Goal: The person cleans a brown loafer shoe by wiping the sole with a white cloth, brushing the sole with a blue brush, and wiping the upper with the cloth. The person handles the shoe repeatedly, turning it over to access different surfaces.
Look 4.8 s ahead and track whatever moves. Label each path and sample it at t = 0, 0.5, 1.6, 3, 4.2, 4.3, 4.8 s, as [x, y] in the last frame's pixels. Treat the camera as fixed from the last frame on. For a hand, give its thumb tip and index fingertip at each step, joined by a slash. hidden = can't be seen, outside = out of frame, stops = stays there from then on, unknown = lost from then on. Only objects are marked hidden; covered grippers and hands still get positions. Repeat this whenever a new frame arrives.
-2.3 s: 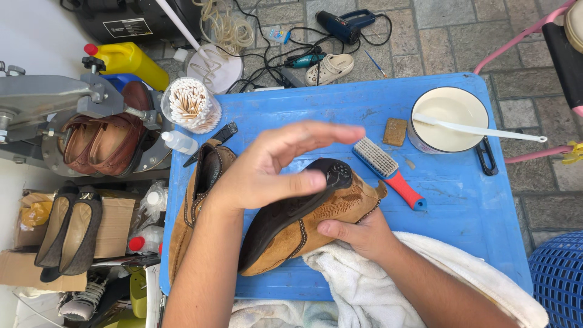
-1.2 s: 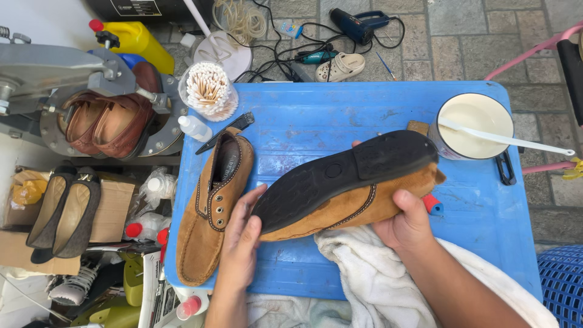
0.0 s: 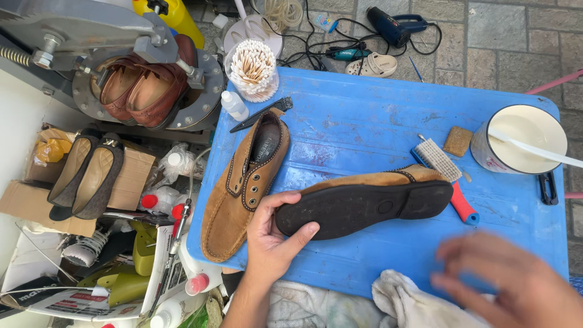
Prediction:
brown suede loafer with black sole: [363, 204] [358, 195] [353, 180] [355, 176] stops
white toothbrush: [539, 151] [539, 151] [562, 150] outside [414, 181] [427, 170] [433, 164]
left hand: [314, 229]/[296, 198] [303, 216]/[285, 202] [365, 192]/[351, 152] [371, 193]/[353, 148] [371, 193]/[352, 145] stops
right hand: [438, 288]/[448, 271] [389, 217]/[417, 156] [571, 152]/outside outside [418, 193]/[419, 182] [431, 180]/[433, 172] [439, 180]/[439, 165]

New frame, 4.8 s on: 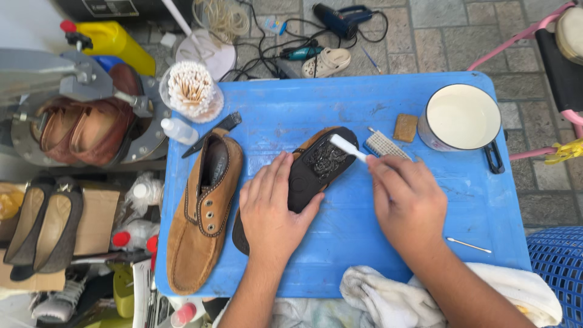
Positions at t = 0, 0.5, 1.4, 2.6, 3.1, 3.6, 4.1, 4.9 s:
white toothbrush: [369, 160] [471, 137] [491, 136] stops
blue scrub brush with red handle: [390, 151] [390, 151] [412, 167] [349, 171] [358, 166] [372, 162] [370, 138] [340, 157]
left hand: [319, 197]/[287, 156] [316, 202]/[284, 150] stops
right hand: [376, 175]/[371, 161] [475, 151]/[471, 136] [416, 183]/[429, 171] [345, 184]/[353, 170] [348, 183]/[356, 169] [356, 185]/[365, 173] [367, 159]/[374, 142] [343, 172]/[352, 159]

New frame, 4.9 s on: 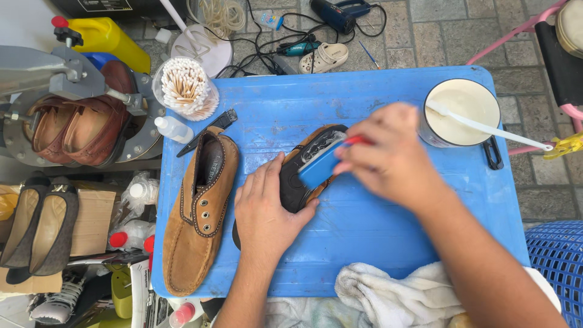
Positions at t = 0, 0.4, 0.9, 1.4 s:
blue scrub brush with red handle: [339, 153] [332, 160] [354, 140] [370, 133]
right hand: [342, 169]/[351, 155] [340, 173]/[348, 160] [352, 157]/[360, 141] [365, 148]/[377, 135]

